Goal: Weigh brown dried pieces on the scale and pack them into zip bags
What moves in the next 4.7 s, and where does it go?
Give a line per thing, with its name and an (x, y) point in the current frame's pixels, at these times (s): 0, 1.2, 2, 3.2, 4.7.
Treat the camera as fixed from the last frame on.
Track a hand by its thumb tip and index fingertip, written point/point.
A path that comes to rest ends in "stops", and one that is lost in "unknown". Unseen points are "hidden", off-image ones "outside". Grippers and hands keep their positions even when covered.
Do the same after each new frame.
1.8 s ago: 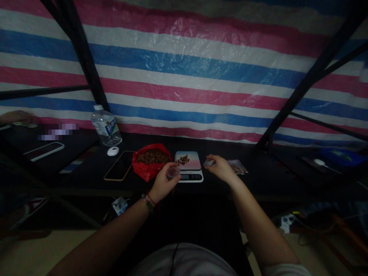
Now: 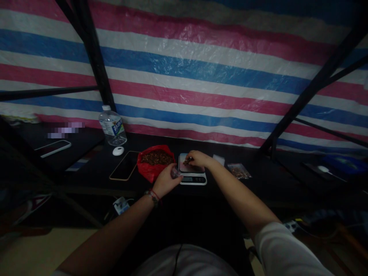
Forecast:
portion of brown dried pieces: (187, 161) (172, 164) hidden hidden hidden
left hand: (182, 177)/(178, 166) (177, 170)/(173, 162) (179, 171)/(175, 163) stops
right hand: (190, 163)/(185, 161) (171, 167)/(166, 164) (183, 154)/(176, 154) (188, 161)/(184, 163) (188, 161)/(183, 160)

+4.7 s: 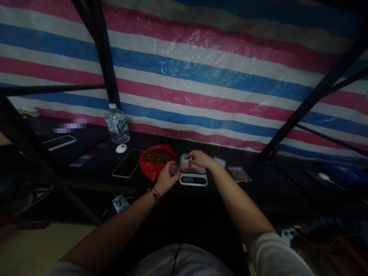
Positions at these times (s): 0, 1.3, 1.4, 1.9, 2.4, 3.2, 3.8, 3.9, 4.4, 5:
small clear zip bag: (174, 168) (182, 177) (184, 177) (194, 186) (195, 179) (194, 182) (193, 180) (193, 180) (192, 185) (192, 186)
portion of brown dried pieces: hidden hidden hidden (192, 188) (195, 186) (194, 187) (193, 183) (193, 183) (192, 188) (199, 181)
left hand: (180, 173)/(177, 164) (188, 181)/(187, 171) (190, 184)/(188, 172) (196, 196)/(197, 189) (194, 184)/(192, 184) (192, 181)/(192, 180) (187, 174)/(186, 174) (188, 174)/(186, 175) (189, 177)/(188, 177) (191, 181)/(190, 181)
right hand: (190, 162)/(185, 160) (186, 178)/(182, 176) (187, 182)/(184, 180) (203, 177)/(200, 175) (201, 172)/(200, 167) (198, 174)/(199, 176) (198, 174)/(199, 176) (198, 174)/(199, 176) (194, 178)/(194, 179) (193, 181)/(193, 182)

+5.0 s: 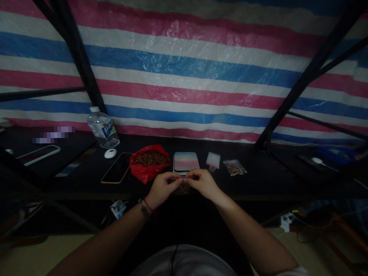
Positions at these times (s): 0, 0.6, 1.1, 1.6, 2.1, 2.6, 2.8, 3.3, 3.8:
small clear zip bag: (183, 186) (198, 166) (231, 166) stops
portion of brown dried pieces: (191, 179) (197, 171) (231, 171) hidden hidden hidden hidden hidden hidden
left hand: (182, 180)/(182, 180) (172, 169)/(172, 162) (158, 161)/(159, 156) (155, 163)/(153, 157) (167, 163)/(165, 156) (167, 164)/(164, 156) (168, 161)/(165, 156) (164, 153)/(159, 155) (165, 155)/(159, 155)
right hand: (184, 180)/(185, 181) (203, 162)/(202, 163) (235, 162)/(238, 158) (209, 168)/(212, 158) (209, 169)/(210, 162) stops

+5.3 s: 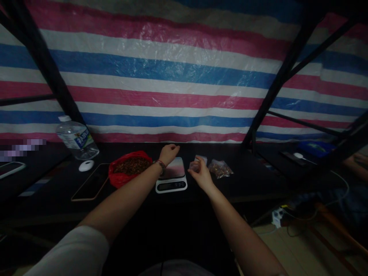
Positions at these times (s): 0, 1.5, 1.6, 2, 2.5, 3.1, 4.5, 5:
small silvery sachet: (194, 166) (170, 159) (170, 158) (169, 157) (169, 157) (170, 158) hidden hidden
handful of brown dried pieces: hidden (163, 154) (163, 153) (164, 153) (163, 152) (166, 153) (172, 160) (171, 160)
left hand: (179, 147)/(176, 151) (159, 143)/(161, 149) (159, 143)/(161, 149) (160, 143)/(161, 148) (159, 142)/(162, 148) (164, 145)/(167, 151) (179, 160)/(178, 159) (178, 164)/(175, 157)
right hand: (189, 169)/(194, 158) (165, 162)/(165, 157) (166, 162)/(167, 156) (166, 161)/(167, 156) (165, 162)/(167, 156) (166, 161)/(168, 159) (174, 166)/(176, 161) (175, 167)/(175, 162)

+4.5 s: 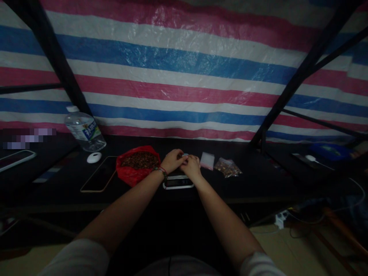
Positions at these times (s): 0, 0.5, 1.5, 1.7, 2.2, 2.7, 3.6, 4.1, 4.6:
left hand: (187, 157)/(185, 156) (186, 161)/(182, 154) (180, 154)/(181, 152) (180, 154)/(181, 153) (178, 152)/(178, 150) (171, 156)/(171, 155) (165, 165)/(167, 163) (172, 165)/(173, 165) (178, 158)/(178, 156)
right hand: (181, 163)/(182, 158) (182, 164)/(182, 159) (182, 163)/(183, 155) (180, 158)/(181, 152) (182, 156)/(179, 156) (185, 156)/(185, 155) (196, 160)/(192, 158) (195, 159)/(191, 158) (182, 158)/(179, 152)

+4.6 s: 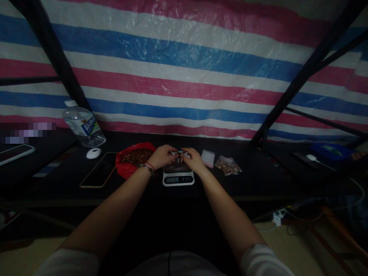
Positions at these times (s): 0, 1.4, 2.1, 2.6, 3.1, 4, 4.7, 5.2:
small clear zip bag: hidden hidden hidden hidden hidden (206, 159) (164, 166) (172, 181)
left hand: (178, 156)/(178, 153) (148, 160)/(150, 159) (144, 157)/(146, 155) (172, 163)/(174, 161) (172, 159)/(174, 153) (154, 169)/(159, 166) (174, 189)/(172, 181) (173, 191)/(173, 197)
right hand: (182, 156)/(180, 150) (198, 169)/(196, 168) (199, 169)/(195, 168) (199, 169)/(195, 168) (198, 169)/(195, 168) (206, 164)/(208, 166) (174, 177)/(175, 178) (171, 189)/(174, 190)

